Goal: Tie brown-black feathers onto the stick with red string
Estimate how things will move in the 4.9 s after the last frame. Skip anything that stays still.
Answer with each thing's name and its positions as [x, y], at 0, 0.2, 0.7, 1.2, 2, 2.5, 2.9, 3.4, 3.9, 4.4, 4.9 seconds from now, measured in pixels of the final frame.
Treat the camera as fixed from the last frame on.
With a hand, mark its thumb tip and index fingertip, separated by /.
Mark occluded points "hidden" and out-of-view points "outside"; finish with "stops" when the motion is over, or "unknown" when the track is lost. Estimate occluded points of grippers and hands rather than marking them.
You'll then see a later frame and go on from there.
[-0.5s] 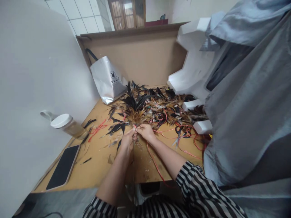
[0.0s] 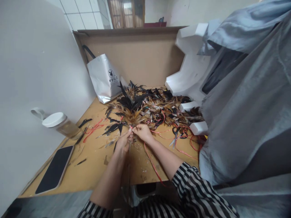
brown-black feather tuft: hidden hidden hidden [161, 117] [142, 126] [139, 130] [138, 123] [139, 123] [139, 125] [138, 123] [138, 125]
right hand: [132, 130]/[135, 133] [145, 118]/[145, 117] [165, 112]/[163, 109] [164, 116]/[164, 115] [145, 123]/[145, 122] [138, 129]/[138, 129] [139, 128]/[140, 127] [140, 126]/[140, 125] [137, 129]/[139, 131] [138, 127]/[140, 128] [135, 134]/[136, 133]

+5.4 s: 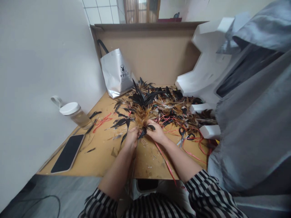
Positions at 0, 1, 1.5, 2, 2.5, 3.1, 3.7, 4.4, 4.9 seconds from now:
stick with brown-black feathers: [142, 113] [145, 113] [143, 112] [143, 112] [142, 112] [142, 113] [149, 115] stops
long red string: [162, 156] [162, 156] [162, 156] [162, 156] [155, 159] [161, 162] [162, 162] [163, 161] [165, 163]
brown-black feather tuft: [145, 125] [149, 119] [148, 120] [149, 122] hidden hidden hidden hidden hidden
left hand: [143, 126]/[141, 129] [142, 125]/[145, 129] [143, 125]/[144, 128] [142, 125]/[143, 128] [143, 125]/[144, 127] [143, 128]/[142, 126] [143, 130]/[144, 123] [143, 131]/[144, 124] [146, 132]/[138, 120]
right hand: [144, 130]/[146, 132] [143, 126]/[144, 128] [152, 123]/[152, 124] [156, 123]/[156, 126] [141, 130]/[141, 129] [143, 128]/[142, 131] [144, 127]/[143, 131] [144, 128]/[144, 132] [145, 126]/[148, 132]

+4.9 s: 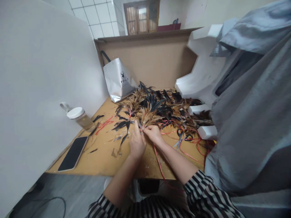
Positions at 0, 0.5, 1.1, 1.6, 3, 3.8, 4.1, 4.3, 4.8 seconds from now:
stick with brown-black feathers: [147, 116] [144, 113] [143, 115] [141, 113] [144, 113] [130, 116] stops
long red string: [158, 160] [157, 158] [158, 159] [158, 160] [158, 158] [156, 154] [148, 154] stops
left hand: [143, 133]/[135, 122] [145, 129]/[146, 133] [141, 132]/[143, 127] [144, 131]/[146, 129] [144, 129]/[145, 127] [133, 127]/[133, 126] stops
right hand: [142, 127]/[146, 133] [142, 127]/[144, 132] [141, 129]/[143, 134] [141, 128]/[142, 130] [142, 127]/[144, 130] [143, 127]/[145, 134] [164, 118]/[163, 117] [159, 121]/[158, 121] [155, 129]/[154, 130]

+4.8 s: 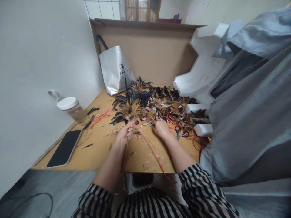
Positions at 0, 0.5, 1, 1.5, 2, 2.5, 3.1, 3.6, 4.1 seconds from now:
stick with brown-black feathers: [130, 111] [133, 112] [136, 112] [137, 112] [138, 111] [138, 111] [136, 111] [138, 111] [142, 110]
long red string: [154, 151] [154, 151] [154, 151] [154, 151] [154, 151] [154, 151] [151, 150] [152, 158] [153, 157]
brown-black feather tuft: [152, 122] [146, 120] [139, 121] [139, 120] [140, 119] [140, 117] hidden hidden hidden
left hand: [131, 123]/[133, 121] [134, 123]/[136, 123] [138, 123]/[138, 127] [138, 123]/[139, 127] [139, 124]/[140, 126] [141, 125]/[141, 126] [138, 123]/[138, 125] [137, 125]/[140, 125] [138, 127]/[139, 120]
right hand: [154, 125]/[153, 126] [150, 122]/[146, 123] [142, 125]/[138, 124] [142, 124]/[138, 124] [142, 124]/[139, 123] [144, 124]/[140, 121] [139, 126]/[138, 127] [139, 128]/[139, 133] [140, 125]/[139, 127]

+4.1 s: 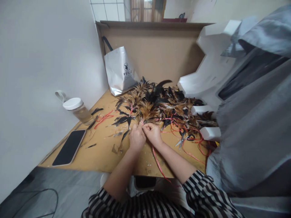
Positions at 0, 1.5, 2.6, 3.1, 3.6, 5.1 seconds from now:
stick with brown-black feathers: [145, 111] [143, 110] [138, 111] [138, 112] [138, 112] [141, 113]
small brown feather tuft: hidden hidden [151, 128] [149, 124] [149, 123] [141, 121]
left hand: [141, 129]/[142, 121] [143, 126]/[143, 127] [136, 126]/[136, 125] [136, 126]/[138, 125] [137, 126]/[138, 125] [143, 128]/[142, 131]
right hand: [144, 127]/[142, 129] [141, 126]/[141, 128] [154, 129]/[151, 127] [152, 127]/[150, 128] [151, 124]/[151, 123] [143, 126]/[138, 124]

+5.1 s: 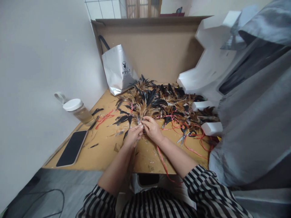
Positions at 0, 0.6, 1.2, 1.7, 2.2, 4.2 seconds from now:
long red string: [161, 157] [158, 154] [162, 159] [164, 160] [166, 160] [166, 156]
right hand: [144, 124]/[139, 122] [142, 126]/[143, 128] [143, 127]/[144, 131] [142, 127]/[143, 131] [145, 126]/[146, 130] [142, 127]/[142, 128]

